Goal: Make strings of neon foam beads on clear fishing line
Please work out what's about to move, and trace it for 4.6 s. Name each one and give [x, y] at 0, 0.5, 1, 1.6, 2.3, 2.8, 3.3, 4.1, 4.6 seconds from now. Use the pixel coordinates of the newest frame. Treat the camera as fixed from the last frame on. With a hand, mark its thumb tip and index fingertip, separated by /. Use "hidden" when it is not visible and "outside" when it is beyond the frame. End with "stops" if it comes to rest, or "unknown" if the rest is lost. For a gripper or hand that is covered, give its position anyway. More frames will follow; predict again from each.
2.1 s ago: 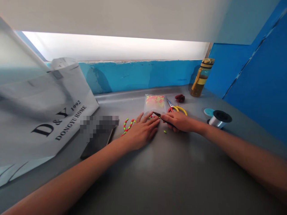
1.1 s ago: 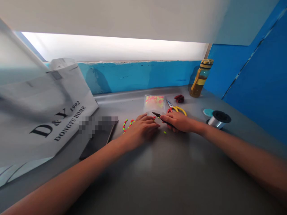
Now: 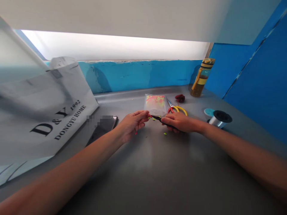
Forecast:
blue-handled pliers: [165, 121] [165, 121] [165, 122] [165, 122] [165, 122] [165, 123] [165, 123] [166, 121] [168, 128]
left hand: [149, 113]/[149, 114] [150, 115]/[150, 112] [151, 115]/[151, 113] [151, 115]/[151, 113] [151, 114]/[152, 113] [152, 117]/[154, 116] [153, 118]/[155, 117] [151, 115]/[151, 115] [150, 116]/[150, 114]
right hand: [161, 121]/[166, 128] [160, 121]/[165, 128] [160, 122]/[165, 129] [161, 122]/[165, 129] [160, 123]/[166, 130] [160, 124]/[167, 131] [160, 124]/[168, 131] [162, 125]/[168, 129] [164, 133]/[164, 132]

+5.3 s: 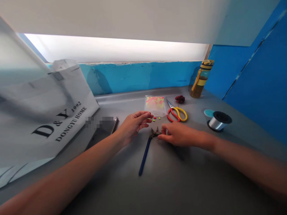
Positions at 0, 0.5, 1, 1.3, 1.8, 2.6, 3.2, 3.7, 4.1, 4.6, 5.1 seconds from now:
neon red foam bead: [152, 116] [154, 116] [154, 116] [153, 115] [155, 116] [157, 122] [158, 125] hidden hidden hidden hidden
left hand: [151, 114]/[151, 115] [152, 115]/[155, 116] [154, 116]/[157, 117] [153, 116]/[155, 115] [153, 115]/[154, 115] [159, 126]/[158, 122] [162, 130]/[161, 128] [158, 131]/[162, 124] [161, 129]/[162, 125] [162, 133]/[162, 129] [161, 133]/[161, 131]
right hand: [159, 137]/[165, 137] [159, 131]/[152, 118] [161, 131]/[153, 122] [164, 130]/[153, 121] [161, 115]/[155, 125] [159, 126]/[157, 123] [159, 130]/[158, 128] [158, 130]/[159, 129] [159, 130]/[158, 129] [158, 133]/[159, 133] [158, 133]/[159, 135]

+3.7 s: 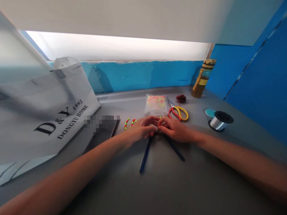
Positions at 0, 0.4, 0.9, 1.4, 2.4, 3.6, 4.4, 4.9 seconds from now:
blue-handled pliers: [158, 141] [158, 141] [158, 141] [158, 141] [158, 141] [158, 141] [159, 141] [160, 158]
left hand: [159, 130]/[163, 123] [162, 128]/[163, 124] [163, 132]/[163, 129] [162, 132]/[162, 130] [161, 134]/[162, 130] [156, 117]/[155, 117] stops
right hand: [159, 129]/[160, 128] [159, 129]/[159, 128] [159, 132]/[160, 132] [159, 132]/[160, 134] [160, 133]/[159, 136] [160, 130]/[161, 135] [167, 143]/[172, 142] [167, 156]/[165, 150]

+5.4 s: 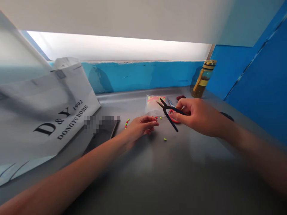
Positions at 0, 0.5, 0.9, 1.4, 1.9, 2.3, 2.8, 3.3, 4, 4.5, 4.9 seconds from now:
blue-handled pliers: [170, 112] [170, 114] [168, 118] [168, 122] stops
left hand: [159, 123]/[157, 122] [160, 127]/[159, 127] [161, 125]/[160, 124] [158, 123]/[156, 122] [156, 118]/[157, 121] [156, 119]/[157, 122] [157, 120]/[157, 122] [157, 121]/[157, 123] [162, 126]/[162, 129] [162, 130]/[161, 130] [165, 133]/[159, 131]
right hand: [170, 115]/[179, 118] [170, 117]/[172, 121] [165, 124]/[164, 124] [163, 128]/[164, 126] [163, 118]/[164, 127] [161, 122]/[167, 129] [161, 120]/[167, 130] [160, 120]/[167, 129] [164, 116]/[169, 128] stops

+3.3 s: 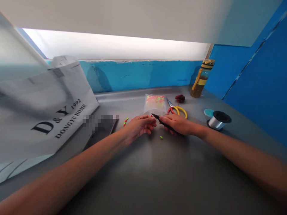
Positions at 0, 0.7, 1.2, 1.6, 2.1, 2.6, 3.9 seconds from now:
left hand: [156, 120]/[156, 122] [161, 125]/[160, 128] [161, 128]/[159, 128] [163, 132]/[158, 130] [164, 133]/[161, 131] [153, 125]/[159, 120] [154, 125]/[156, 126]

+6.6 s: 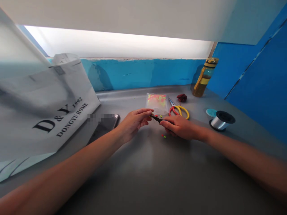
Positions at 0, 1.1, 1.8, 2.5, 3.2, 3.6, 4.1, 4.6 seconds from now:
blue-handled pliers: [164, 122] [165, 122] [167, 121] [161, 145] [158, 143] stops
neon green foam bead: hidden [150, 117] [150, 114] [149, 110] [152, 110] [153, 111] [157, 117] [160, 122]
left hand: [153, 114]/[153, 111] [157, 122]/[156, 110] [153, 119]/[152, 110] [154, 118]/[152, 109] [157, 118]/[155, 108] [158, 120]/[156, 109] [160, 124]/[160, 112] [163, 129]/[163, 116]
right hand: [161, 124]/[168, 132] [161, 122]/[167, 130] [158, 129]/[162, 123] [163, 139]/[174, 144] [160, 126]/[156, 115] [164, 132]/[153, 119] [169, 128]/[156, 119] [161, 126]/[159, 124]

